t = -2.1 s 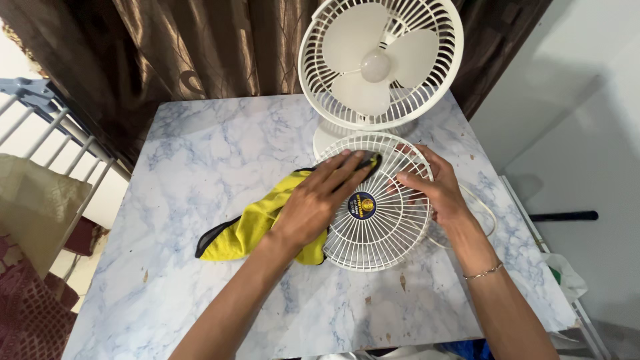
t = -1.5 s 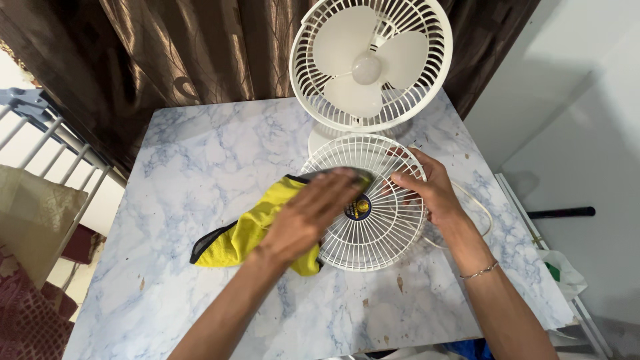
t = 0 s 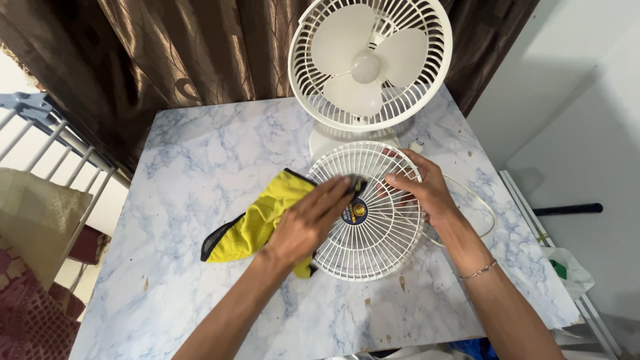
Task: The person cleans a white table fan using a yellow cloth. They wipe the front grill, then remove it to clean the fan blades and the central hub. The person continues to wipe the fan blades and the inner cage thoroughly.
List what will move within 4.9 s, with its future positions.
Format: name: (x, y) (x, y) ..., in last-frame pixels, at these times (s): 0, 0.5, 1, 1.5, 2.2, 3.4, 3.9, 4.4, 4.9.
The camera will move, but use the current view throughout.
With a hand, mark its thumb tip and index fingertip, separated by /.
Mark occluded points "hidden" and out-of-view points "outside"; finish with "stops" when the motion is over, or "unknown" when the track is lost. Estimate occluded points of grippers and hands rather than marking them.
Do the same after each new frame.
round white fan front grill: (362, 211) (360, 202) (356, 203) (360, 200) (358, 197) (354, 203) (355, 207) (355, 207) (357, 197)
yellow and grey cloth: (266, 220) (257, 226) (258, 229) (249, 227) (249, 236) (248, 226) (249, 224) (252, 225) (248, 228)
left hand: (323, 210)/(349, 193) (307, 207)/(319, 173) (310, 232)/(330, 224) (283, 226)/(301, 206) (277, 202)/(292, 175) (303, 178)/(325, 143) (312, 178)/(336, 152) (331, 222)/(353, 205) (304, 220)/(330, 191)

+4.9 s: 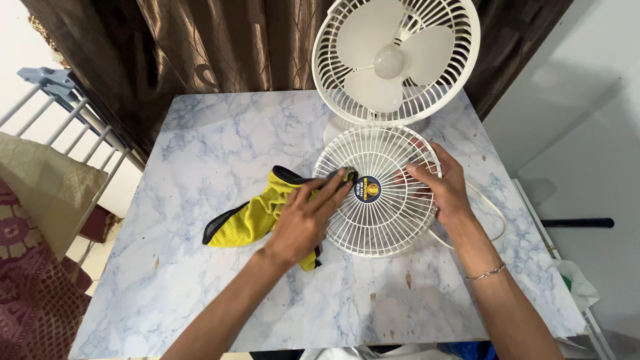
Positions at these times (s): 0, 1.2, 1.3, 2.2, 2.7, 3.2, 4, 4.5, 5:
round white fan front grill: (374, 190) (375, 191) (373, 190) (361, 180) (361, 187) (360, 184) (355, 189) (356, 187) (343, 177)
yellow and grey cloth: (266, 212) (271, 218) (272, 218) (283, 211) (276, 220) (281, 210) (269, 211) (284, 216) (264, 210)
left hand: (321, 209)/(349, 181) (311, 248)/(336, 240) (320, 237)/(343, 216) (345, 218)/(367, 188) (329, 282)/(350, 268) (361, 209)/(371, 180) (329, 190)/(337, 169) (354, 260)/(380, 245) (304, 199)/(317, 179)
right hand: (409, 169)/(411, 145) (412, 167)/(408, 153) (411, 167)/(409, 154) (400, 166)/(400, 158) (415, 157)/(399, 164) (397, 169)/(393, 161) (398, 185)/(398, 154) (406, 157)/(397, 162) (389, 188)/(392, 157)

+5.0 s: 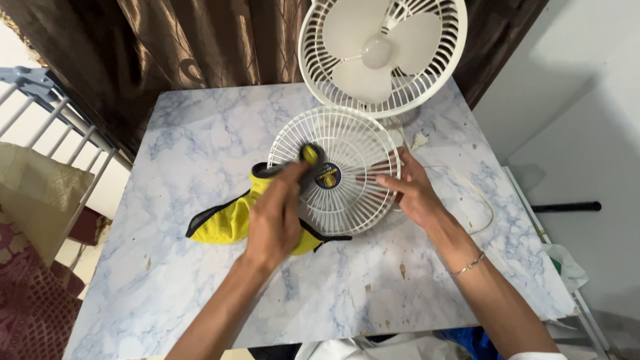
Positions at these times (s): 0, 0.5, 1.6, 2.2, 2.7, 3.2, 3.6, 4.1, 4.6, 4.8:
round white fan front grill: (333, 172) (356, 192) (352, 181) (348, 176) (342, 176) (346, 180) (335, 169) (343, 169) (339, 171) (334, 171)
yellow and grey cloth: (254, 208) (273, 207) (276, 207) (271, 213) (265, 208) (267, 219) (252, 215) (273, 213) (255, 212) (269, 202)
left hand: (295, 195)/(307, 175) (341, 216)/(364, 198) (339, 205)/(365, 184) (338, 251)/(350, 238) (324, 198)/(338, 171) (323, 266)/(344, 254) (303, 204)/(314, 190) (330, 244)/(354, 238) (305, 181)/(316, 166) (328, 188)/(343, 161)
right hand: (380, 182)/(382, 150) (392, 161)/(387, 150) (393, 172)/(392, 146) (395, 164)/(397, 146) (382, 184)/(383, 148) (390, 183)/(389, 146) (379, 188)/(381, 143) (396, 157)/(389, 144) (384, 182)/(384, 146) (376, 185)/(377, 154)

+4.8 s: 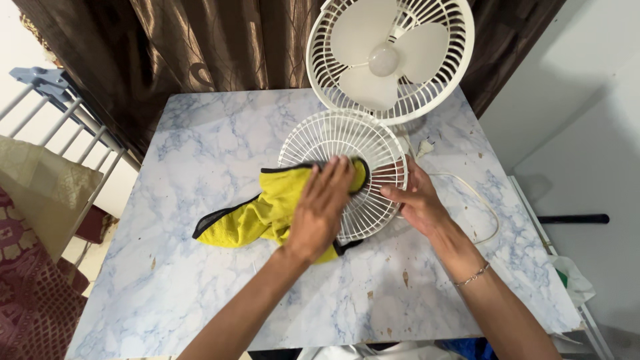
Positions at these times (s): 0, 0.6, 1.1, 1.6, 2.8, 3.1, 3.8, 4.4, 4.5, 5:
round white fan front grill: (342, 176) (356, 192) (340, 178) (362, 192) (356, 186) (360, 190) (349, 184) (352, 178) (355, 177) (351, 180)
yellow and grey cloth: (278, 205) (277, 220) (254, 215) (282, 213) (281, 211) (280, 218) (280, 209) (279, 220) (272, 221) (272, 213)
left hand: (336, 193)/(352, 167) (342, 275)/(365, 259) (296, 177)/(303, 166) (350, 236)/(367, 215) (347, 232)/(373, 211) (351, 267)/(376, 250) (357, 212)/(365, 183) (352, 280)/(353, 265) (331, 255)/(328, 256) (346, 186)/(350, 156)
right hand: (384, 191)/(386, 160) (397, 171)/(390, 155) (384, 189)/(386, 154) (400, 169)/(391, 164) (406, 172)/(398, 157) (401, 164)/(394, 156) (393, 185)/(384, 166) (400, 171)/(400, 153) (403, 172)/(403, 149) (397, 195)/(399, 142)

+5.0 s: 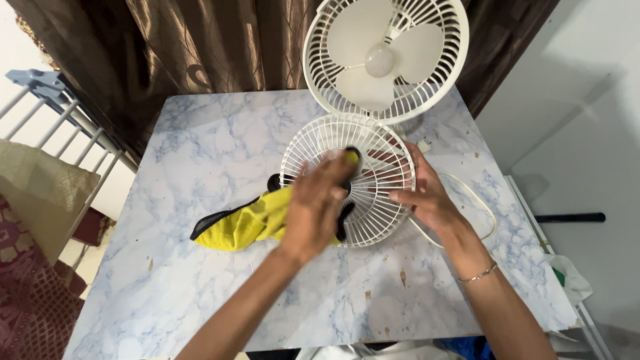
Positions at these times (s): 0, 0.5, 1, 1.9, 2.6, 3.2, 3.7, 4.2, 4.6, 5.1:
round white fan front grill: (349, 181) (353, 185) (349, 186) (349, 180) (350, 184) (349, 187) (349, 192) (326, 193) (293, 190) (263, 175)
yellow and grey cloth: (270, 214) (281, 221) (272, 216) (255, 220) (269, 207) (268, 206) (249, 234) (219, 239) (217, 244) (226, 261)
left hand: (343, 187)/(347, 157) (374, 277)/(384, 254) (340, 155)/(345, 139) (308, 215)/(330, 189) (325, 184)/(363, 152) (316, 171)/(355, 136) (267, 224)/(279, 191) (221, 194)/(209, 188) (212, 189)/(222, 194) (280, 226)/(275, 219)
right hand: (394, 196)/(396, 143) (408, 159)/(394, 145) (403, 167)/(392, 145) (404, 163)/(393, 140) (404, 166)/(393, 147) (401, 171)/(392, 147) (402, 167)/(390, 148) (376, 179)/(368, 168) (342, 175)/(341, 177) (304, 165)/(315, 146)

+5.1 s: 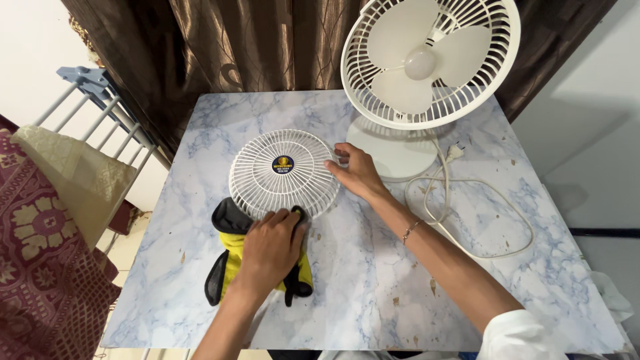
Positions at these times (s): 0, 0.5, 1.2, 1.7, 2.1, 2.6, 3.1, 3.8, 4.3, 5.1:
round white fan front grill: (285, 173) (261, 148) stops
yellow and grey cloth: (250, 256) (253, 235) (329, 181) (353, 179) (357, 175) (357, 174) (369, 160) (386, 162) stops
white table fan: (420, 68) (420, 68) (426, 62) (424, 68) (426, 78) (431, 84) (445, 74) (443, 76) (443, 79) (443, 92)
left hand: (304, 225)/(298, 218) (302, 195)/(298, 187) (372, 91)/(373, 109) (376, 85)/(374, 102) (394, 105)/(382, 106) (393, 107)/(381, 110) (371, 69)/(363, 79) (391, 104)/(403, 69) (394, 110)/(408, 81) (391, 102)/(409, 68)
right hand: (327, 165)/(338, 147) (356, 175)/(355, 161) (479, 74)/(464, 67) (484, 70)/(465, 66) (476, 84)/(465, 72) (475, 113)/(467, 96) (501, 57)/(544, 20) (475, 65)/(491, 43) (477, 55)/(506, 29) (481, 70)/(499, 51)

